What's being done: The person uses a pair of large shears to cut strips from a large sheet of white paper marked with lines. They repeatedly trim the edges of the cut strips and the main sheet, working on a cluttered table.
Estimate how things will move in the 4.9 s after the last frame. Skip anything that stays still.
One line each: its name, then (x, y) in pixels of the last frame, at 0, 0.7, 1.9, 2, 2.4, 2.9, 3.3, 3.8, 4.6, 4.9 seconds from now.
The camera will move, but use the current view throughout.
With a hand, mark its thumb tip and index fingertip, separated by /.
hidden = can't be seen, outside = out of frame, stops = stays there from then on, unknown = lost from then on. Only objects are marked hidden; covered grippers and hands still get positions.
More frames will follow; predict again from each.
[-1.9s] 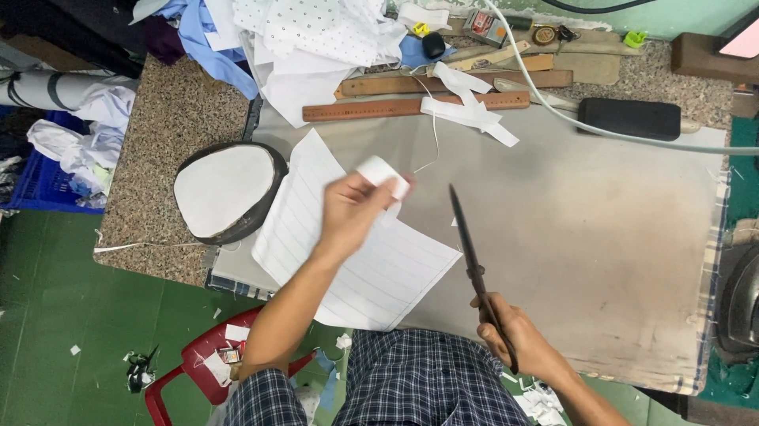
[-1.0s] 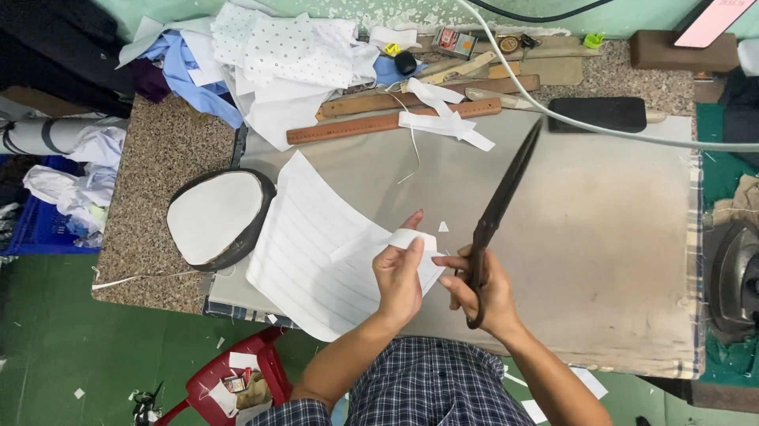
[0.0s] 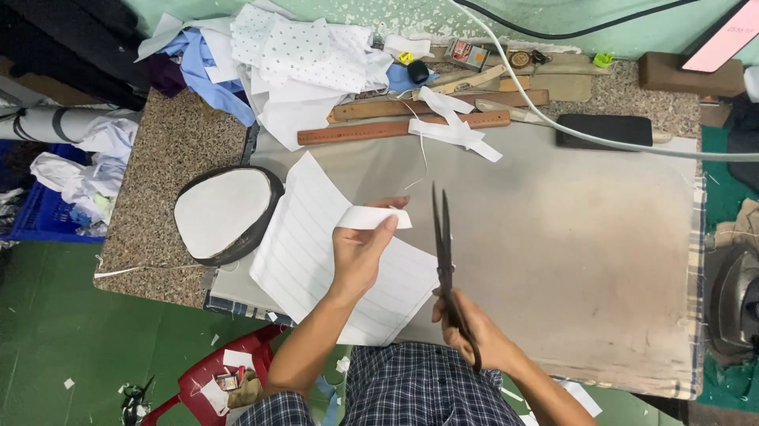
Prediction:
large black shears: (446, 272) (430, 281) stops
right hand: (443, 326)/(431, 297) (434, 336)/(425, 316) (432, 328)/(427, 317) (432, 327)/(426, 317) (433, 328)/(424, 318) (429, 328)/(424, 319) (431, 328)/(427, 319) stops

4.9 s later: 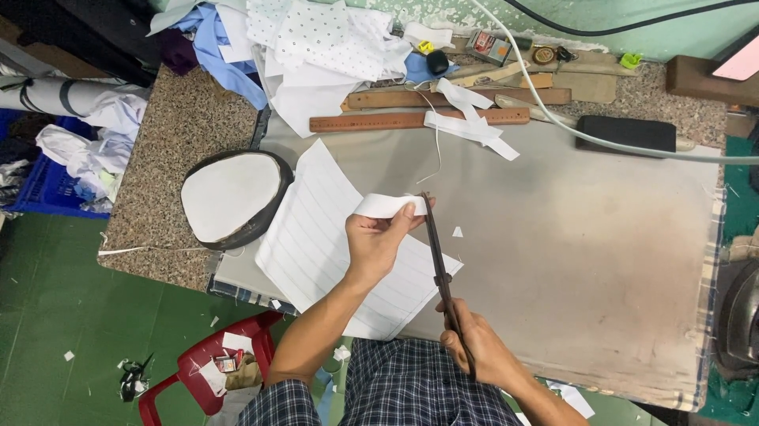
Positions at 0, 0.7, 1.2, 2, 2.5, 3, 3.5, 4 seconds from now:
large black shears: (442, 279) (443, 280) (469, 276) (554, 257) (553, 255) (554, 260) (557, 262) (520, 325)
white paper strip: (384, 206) (384, 207) (341, 152) (399, 190) stops
left hand: (413, 207)/(419, 204) (412, 207)/(418, 204) (366, 152)/(375, 157) (478, 287)/(473, 288) (474, 276)/(457, 254) (450, 245)/(424, 217) (495, 331)/(499, 293) (459, 292)/(440, 254)
right hand: (441, 325)/(438, 322) (446, 330)/(438, 320) (463, 326)/(455, 311) (544, 290)/(564, 285) (539, 289)/(563, 282) (543, 295)/(564, 286) (551, 298)/(564, 288) (538, 360)/(537, 358)

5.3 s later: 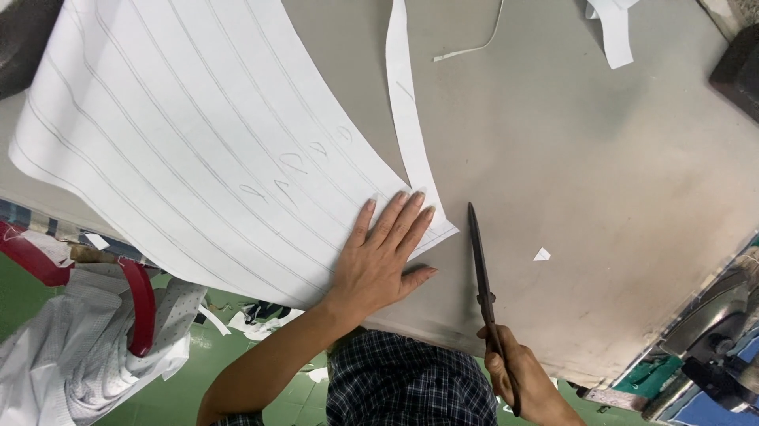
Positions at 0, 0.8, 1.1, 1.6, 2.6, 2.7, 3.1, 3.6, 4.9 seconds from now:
large black shears: (485, 297) (555, 316) (599, 311) outside outside outside outside (512, 425) (503, 408)
white paper strip: (402, 95) (408, 76) (467, 132) outside hidden hidden hidden hidden hidden
left hand: (441, 270)/(433, 206) outside (493, 19)/(491, 23) outside/(549, 423) outside outside outside outside outside
right hand: (487, 353)/(477, 340) (524, 362)/(523, 346) (539, 353)/(550, 336) outside/(707, 410) outside outside outside outside outside

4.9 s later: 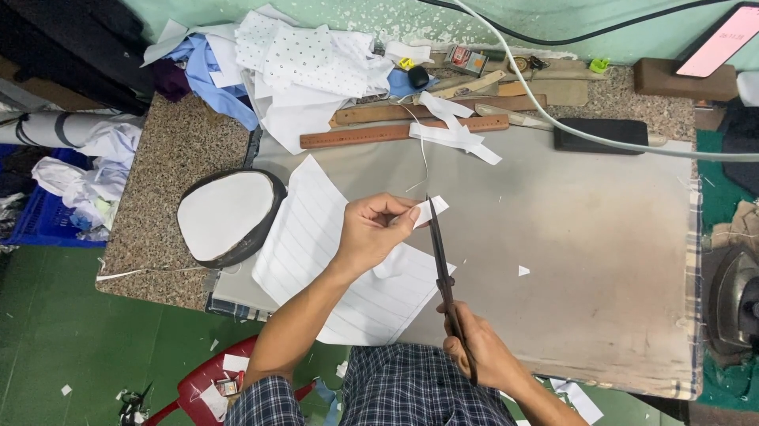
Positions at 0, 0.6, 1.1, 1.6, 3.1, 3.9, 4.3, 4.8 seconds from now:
large black shears: (445, 283) (445, 283) (473, 265) (455, 268) (444, 276) (445, 276) stops
white paper strip: (415, 220) (413, 220) (425, 236) (425, 243) (418, 233) stops
left hand: (416, 213)/(414, 218) (415, 213)/(413, 219) (425, 234)/(429, 227) (430, 224)/(435, 229) (418, 215)/(418, 220) stops
right hand: (444, 331)/(437, 316) (445, 334)/(438, 319) (450, 313)/(455, 299) (454, 331)/(439, 293) (443, 331)/(435, 313) (443, 327)/(439, 320) (445, 332)/(438, 320) (448, 337)/(442, 319)

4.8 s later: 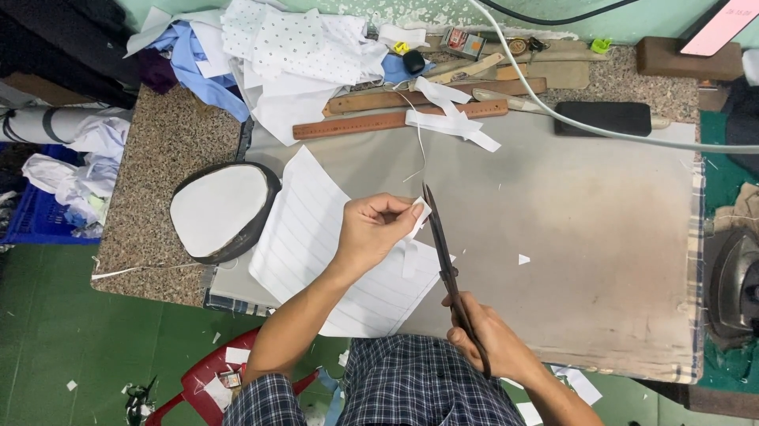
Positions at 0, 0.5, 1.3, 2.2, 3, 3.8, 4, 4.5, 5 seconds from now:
large black shears: (448, 273) (449, 273) (452, 276) (453, 276) (454, 277) (436, 275) (435, 277) (471, 258) (431, 278)
left hand: (419, 210)/(419, 213) (419, 210)/(419, 212) (423, 209)/(420, 213) (424, 209)/(421, 216) (423, 212)/(422, 215) (404, 206)/(408, 217) (401, 202)/(405, 209) (416, 219)/(419, 205) (402, 212)/(406, 231)
right hand: (448, 332)/(442, 313) (446, 327)/(444, 313) (452, 327)/(444, 315) (453, 329)/(449, 314) (453, 329)/(449, 318) (433, 320)/(425, 315) (432, 324)/(426, 319) (469, 311)/(454, 287) (449, 339)/(423, 309)

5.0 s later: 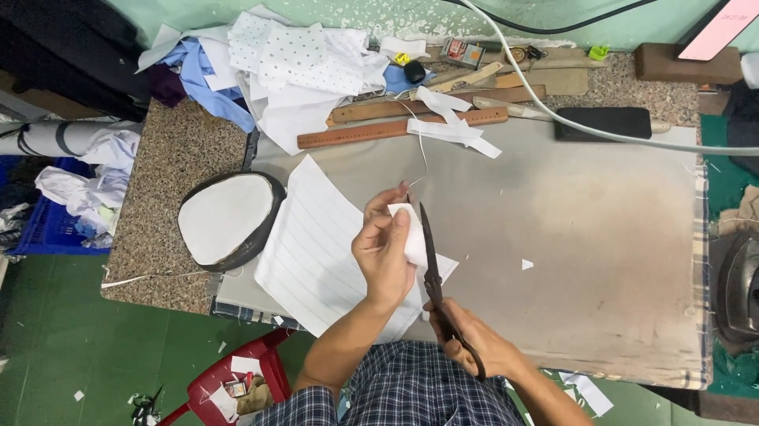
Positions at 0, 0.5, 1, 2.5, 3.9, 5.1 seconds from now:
large black shears: (433, 282) (437, 284) (439, 284) (541, 304) (539, 259) (567, 281)
white paper strip: (413, 240) (408, 232) (412, 233) (494, 175) (469, 145) (469, 145)
large lined white paper sheet: (337, 260) (337, 260) (337, 260) (337, 260) (337, 260) (385, 274)
left hand: (402, 215)/(406, 234) (400, 204)/(401, 221) (405, 206)/(405, 222) (502, 77)/(516, 88) (529, 342)/(535, 322) (513, 303)/(481, 275)
right hand: (451, 342)/(425, 312) (441, 332)/(432, 321) (440, 336)/(436, 320) (515, 339)/(522, 335) (542, 292)/(553, 294) (593, 316)/(595, 317)

